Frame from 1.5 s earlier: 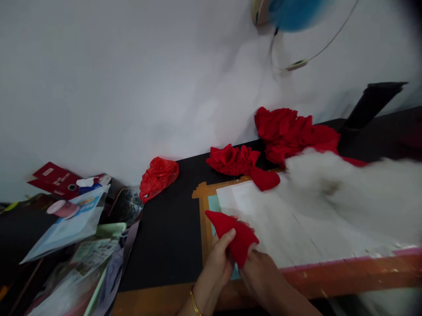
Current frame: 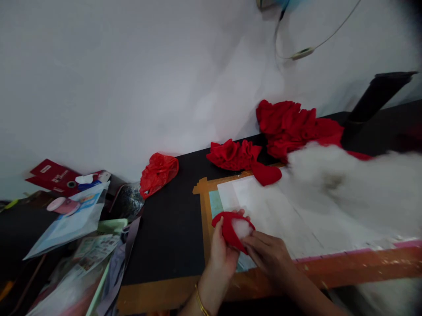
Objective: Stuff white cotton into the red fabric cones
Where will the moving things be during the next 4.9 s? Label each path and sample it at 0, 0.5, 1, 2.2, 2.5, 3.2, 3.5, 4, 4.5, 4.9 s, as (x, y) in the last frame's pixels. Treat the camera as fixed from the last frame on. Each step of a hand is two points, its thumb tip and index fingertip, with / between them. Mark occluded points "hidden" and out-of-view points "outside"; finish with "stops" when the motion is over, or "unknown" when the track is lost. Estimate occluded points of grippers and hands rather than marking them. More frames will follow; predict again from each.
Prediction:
red fabric cone: (233, 229) (236, 240) (230, 228) (238, 230) (232, 231) (232, 229) (232, 228) (237, 232) (235, 226) (248, 232)
left hand: (225, 216)/(236, 211) (231, 233)/(235, 214) (217, 211)/(229, 211) (236, 220)/(240, 217) (228, 218)/(236, 220) (225, 217)/(229, 216) (228, 215)/(235, 216) (234, 223)/(233, 215) (233, 223)/(235, 218) (250, 234)/(245, 218)
right hand: (248, 242)/(241, 245) (252, 266)/(238, 263) (267, 250)/(255, 244) (251, 243)/(243, 242) (243, 248)/(238, 248) (255, 222)/(251, 219) (240, 237)/(237, 238) (258, 235)/(253, 222) (257, 241)/(246, 238) (264, 231)/(255, 230)

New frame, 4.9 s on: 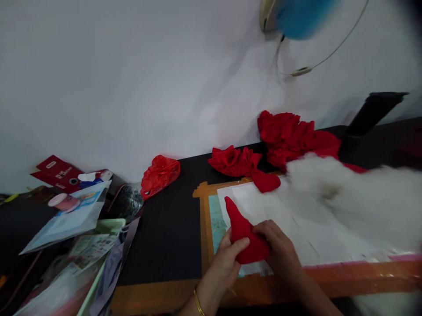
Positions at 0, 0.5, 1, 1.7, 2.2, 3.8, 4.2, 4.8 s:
red fabric cone: (246, 236) (242, 230) (237, 230) (237, 230) (235, 237) (238, 239) (243, 247) (243, 243)
left hand: (248, 238)/(244, 223) (233, 223)/(239, 220) (233, 224)/(235, 220) (242, 234)/(239, 228) (232, 225)/(233, 220) (236, 227)/(230, 219) (241, 233)/(229, 223) (242, 232)/(227, 222)
right hand: (262, 237)/(253, 235) (261, 237)/(253, 223) (256, 241)/(250, 226) (250, 255)/(241, 253) (248, 259)/(238, 258) (246, 267)/(236, 266) unknown

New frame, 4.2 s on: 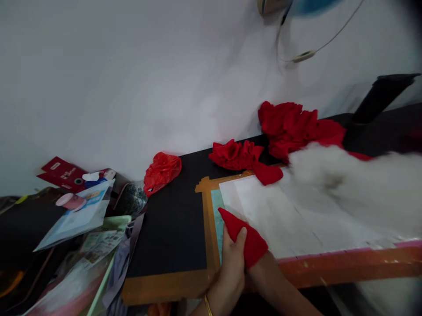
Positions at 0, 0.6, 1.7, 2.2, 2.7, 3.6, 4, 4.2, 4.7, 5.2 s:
red fabric cone: (246, 238) (246, 235) (252, 243) (240, 237) (233, 228) (231, 219) (230, 217) (230, 219) (238, 228) (242, 229)
left hand: (244, 225)/(232, 216) (244, 224)/(230, 215) (248, 224)/(238, 218) (231, 214)/(231, 213) (220, 208)/(228, 212) (240, 216)/(232, 210) (221, 206)/(225, 206) (232, 212)/(228, 209) (223, 209)/(231, 207) (234, 218)/(237, 213)

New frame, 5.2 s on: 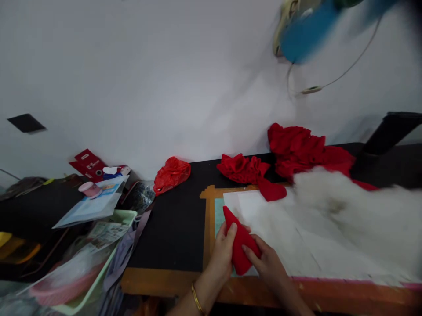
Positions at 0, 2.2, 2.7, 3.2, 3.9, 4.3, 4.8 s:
red fabric cone: (241, 243) outside stops
red fabric cone: (272, 190) (272, 190) (272, 190) (266, 191) (233, 205) (236, 215) (232, 209)

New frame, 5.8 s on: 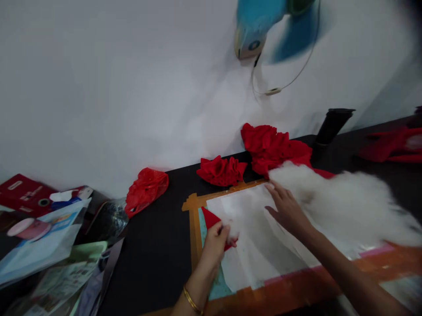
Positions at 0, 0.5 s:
small white cotton tuft: (231, 235) (242, 257)
left hand: (233, 222)/(233, 228) (239, 262)/(236, 244)
right hand: (267, 206)/(263, 189) (260, 251)/(255, 250)

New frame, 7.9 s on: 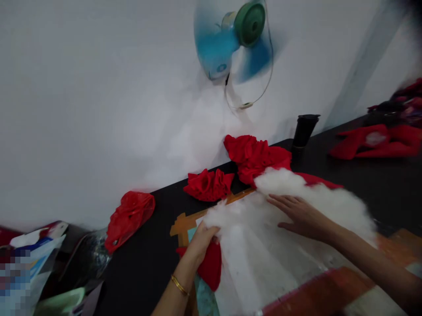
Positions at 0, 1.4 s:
white cotton clump: (223, 217) (241, 245)
left hand: (219, 228)/(219, 222) (242, 245)/(238, 236)
right hand: (280, 220)/(267, 200) (247, 236)/(243, 228)

